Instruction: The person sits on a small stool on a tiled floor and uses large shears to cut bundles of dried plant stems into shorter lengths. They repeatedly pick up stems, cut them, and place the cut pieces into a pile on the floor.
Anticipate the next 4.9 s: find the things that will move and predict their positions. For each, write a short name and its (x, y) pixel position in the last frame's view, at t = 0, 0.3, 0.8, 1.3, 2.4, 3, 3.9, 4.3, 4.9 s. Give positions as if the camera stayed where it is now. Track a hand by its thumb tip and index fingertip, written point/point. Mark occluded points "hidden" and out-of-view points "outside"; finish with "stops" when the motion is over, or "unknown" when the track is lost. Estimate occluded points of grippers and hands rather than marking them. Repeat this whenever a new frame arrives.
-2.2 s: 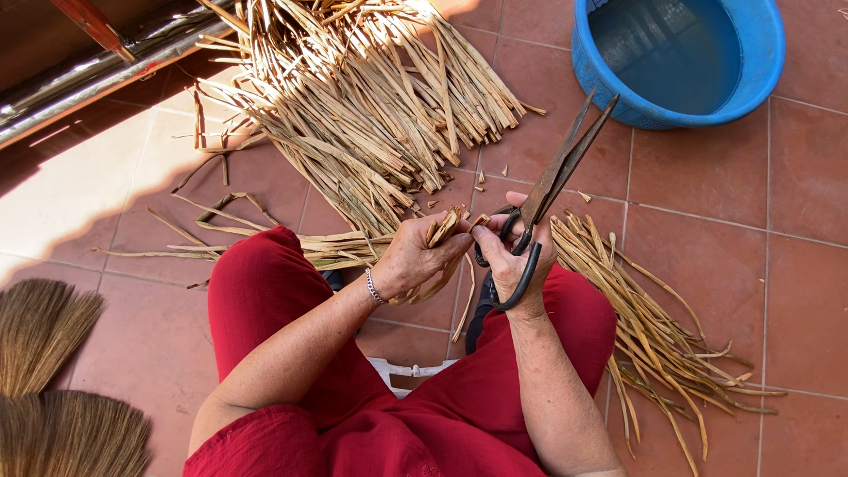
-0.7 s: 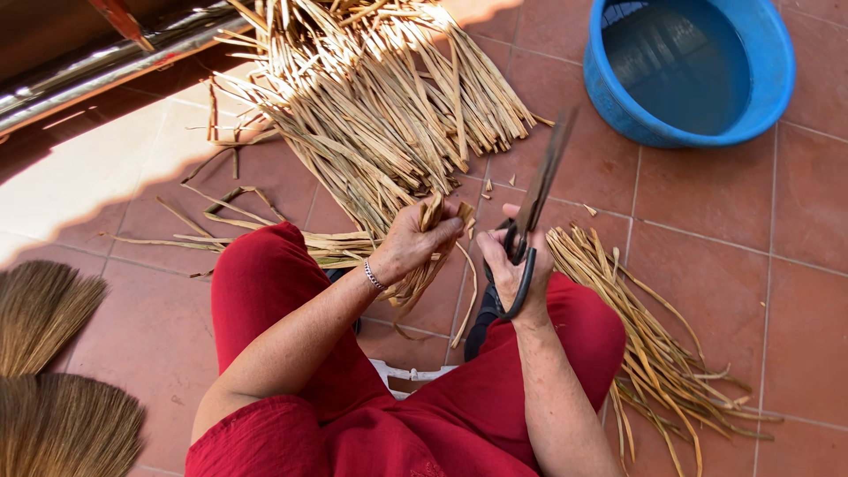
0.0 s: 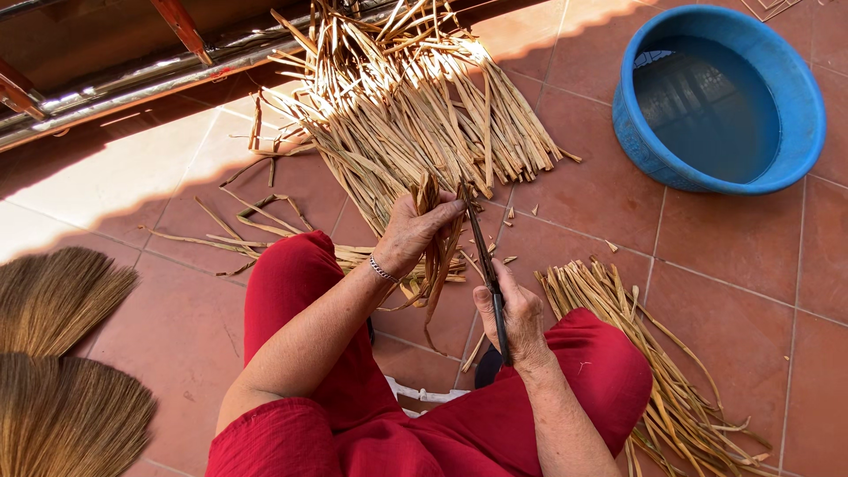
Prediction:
large black-handled metal shears: (488, 272) (488, 273) (504, 262) (548, 238) (525, 255) (507, 271) (503, 274) (505, 272) (538, 251)
bundle of dried plant stems: (435, 238) (437, 237) (428, 239) (304, 152) (441, 206) (454, 232) (456, 242) (460, 245) (313, 138)
left hand: (459, 204)/(460, 208) (465, 206)/(464, 212) (455, 200)/(457, 210) (395, 139)/(385, 128) (450, 205)/(444, 206) (474, 203)/(477, 199) (481, 207)/(480, 215) (486, 217)/(485, 221) (324, 84)/(320, 81)
right hand: (476, 289)/(494, 259) (480, 289)/(488, 265) (498, 272)/(490, 256) (554, 258)/(527, 242) (526, 263)/(520, 248) (499, 285)/(506, 261) (498, 287)/(503, 266) (501, 283)/(499, 262) (541, 268)/(522, 249)

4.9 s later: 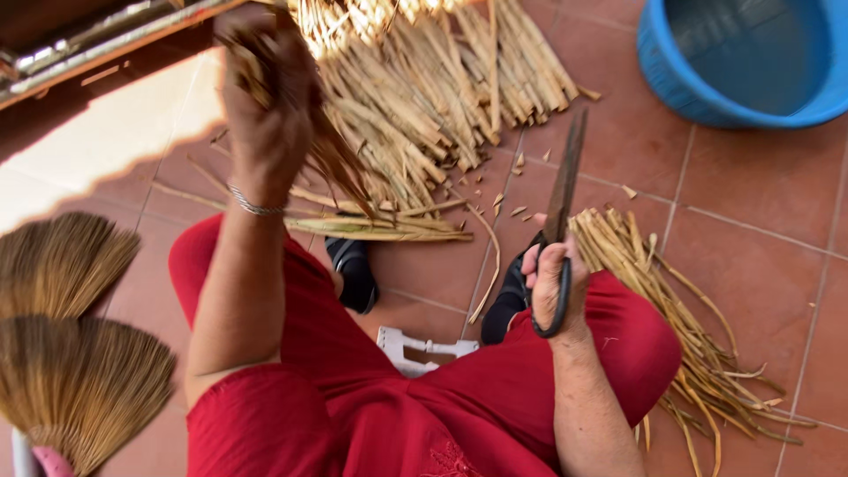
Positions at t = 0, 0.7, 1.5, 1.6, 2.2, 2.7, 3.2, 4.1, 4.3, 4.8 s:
large black-handled metal shears: (556, 225) (566, 212) (501, 246) (504, 253) (510, 258) (538, 247) (603, 234) (560, 241) (518, 249) (513, 265)
bundle of dried plant stems: (294, 106) (321, 209) (426, 193) (436, 203) (452, 221) (438, 215) (355, 171) (429, 194) (448, 200) (452, 216)
left hand: (299, 40)/(295, 35) (385, 202)/(387, 197) (455, 164)/(453, 169) (469, 173)/(469, 177) (486, 186)/(486, 190) (472, 176)/(471, 181) (437, 184)/(432, 182) (470, 178)/(462, 163) (476, 179)/(473, 178) (485, 193)/(486, 188)
right hand: (559, 245)/(539, 221) (573, 242)/(550, 217) (498, 262)/(504, 237) (501, 268)/(506, 239) (505, 273)/(506, 248) (536, 260)/(521, 244) (625, 256)/(569, 233) (570, 248)/(538, 238) (522, 263)/(514, 243) (505, 276)/(508, 250)

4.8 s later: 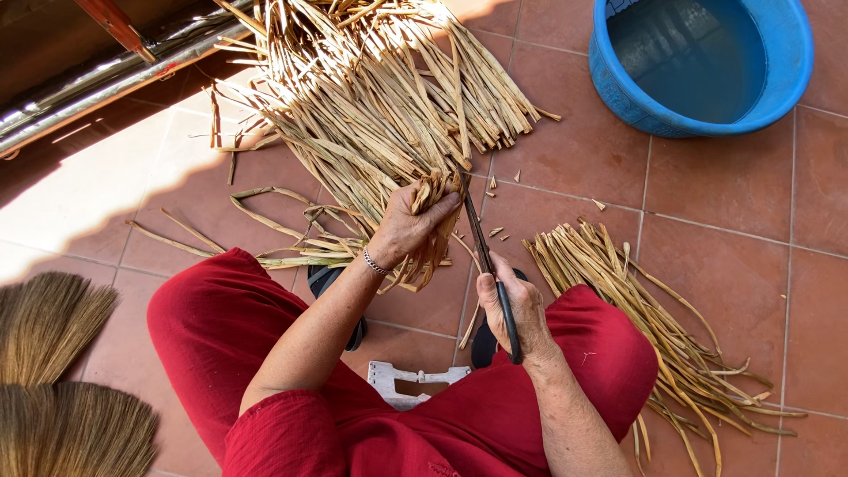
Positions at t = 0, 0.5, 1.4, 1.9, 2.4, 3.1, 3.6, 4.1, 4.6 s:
large black-handled metal shears: (488, 265) (490, 260) (541, 235) (555, 233) (540, 242) (489, 267) (476, 275) stops
bundle of dried plant stems: (427, 225) (431, 223) (307, 190) (346, 231) (345, 227) (404, 212) (415, 233) (416, 234) (418, 241)
left hand: (455, 200)/(455, 196) (461, 198)/(462, 196) (399, 198)/(391, 189) (431, 242)/(430, 242) (429, 219)/(428, 212) (433, 187)/(433, 173) (445, 206)/(446, 193) (446, 207)/(440, 207) (446, 216)/(438, 217)
right hand: (482, 275)/(482, 252) (489, 271)/(482, 261) (555, 259)/(522, 240) (571, 254)/(539, 241) (555, 260)/(525, 246) (495, 291)/(480, 254) (471, 295)/(468, 250) (471, 295)/(464, 264) (482, 291)/(466, 274)

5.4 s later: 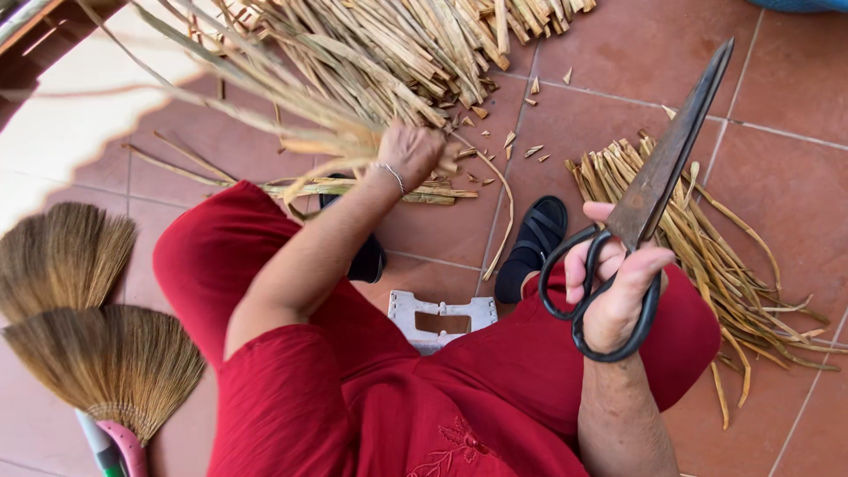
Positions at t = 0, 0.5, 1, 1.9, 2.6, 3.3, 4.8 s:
large black-handled metal shears: (639, 212) (633, 196) (551, 225) (534, 246) (608, 224) (619, 194) (503, 245)
bundle of dried plant stems: (338, 129) (380, 167) (450, 168) (462, 205) (290, 113) (347, 181) (429, 206)
left hand: (435, 152)/(425, 155) (456, 164)/(459, 160) (495, 130)/(491, 135) (509, 164)/(508, 158) (410, 124)/(403, 135) (430, 191)/(430, 190) (473, 164)/(466, 158)
right hand: (671, 260)/(592, 210) (665, 231)/(592, 200) (554, 248)/(538, 211) (536, 271)/(516, 242) (624, 268)/(574, 223) (636, 231)/(583, 200) (500, 268)/(496, 230)

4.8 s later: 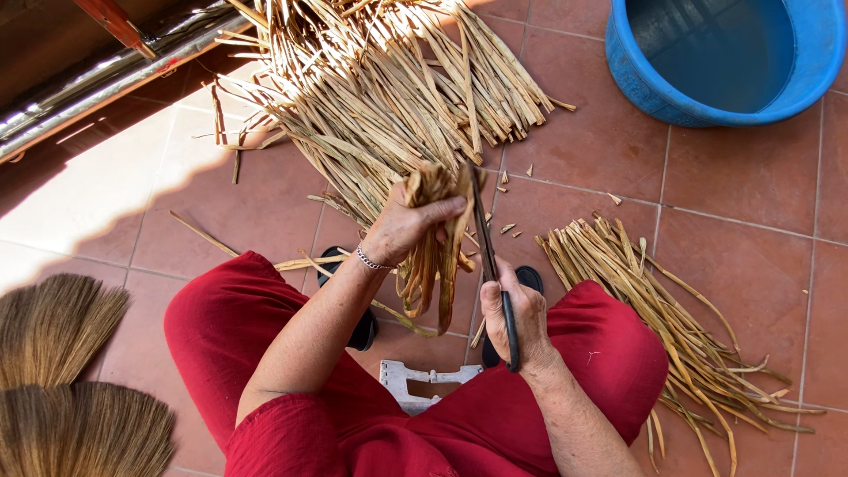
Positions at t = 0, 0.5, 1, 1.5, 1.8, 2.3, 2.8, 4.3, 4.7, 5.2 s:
large black-handled metal shears: (490, 268) (538, 249) (570, 239) (587, 233) (587, 230) (558, 229) (579, 264) (548, 294) (550, 291) (540, 296)
bundle of dried plant stems: (431, 236) (358, 178) (325, 201) (347, 245) (363, 248) (363, 252) (391, 232) (497, 257) (497, 260) (492, 255)
left hand: (464, 202)/(459, 200) (368, 160)/(354, 130) (418, 217)/(410, 220) (421, 246)/(422, 246) (436, 256)/(436, 255) (435, 265)/(436, 262) (470, 231)/(457, 223) (536, 234)/(534, 232) (535, 236)/(530, 231) (530, 231)/(530, 221)
right hand: (488, 282)/(484, 258) (550, 262)/(516, 252) (591, 260)/(543, 247) (611, 254)/(559, 247) (608, 249)/(558, 243) (568, 249)/(532, 236) (562, 274)/(558, 254) (539, 311)/(540, 276) (550, 308)/(533, 285) (531, 314)/(535, 274)

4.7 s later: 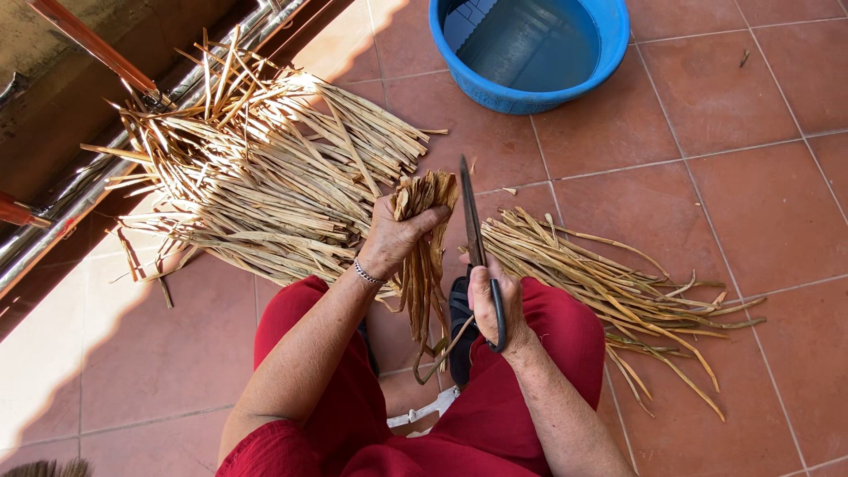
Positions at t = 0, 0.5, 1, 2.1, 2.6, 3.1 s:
large black-handled metal shears: (477, 254) (468, 258) (469, 247) (572, 212) (710, 283) (747, 376)
bundle of dried plant stems: (424, 241) (420, 241) (423, 246) (361, 143) hidden hidden
left hand: (445, 211)/(441, 209) (442, 210)/(440, 204) (442, 220)/(439, 214) (254, 97)/(223, 76) unknown
right hand: (480, 265)/(465, 256) (464, 272)/(461, 244) (470, 259)/(459, 248) (588, 228)/(546, 220) (726, 306)/(679, 262) (762, 408)/(740, 350)

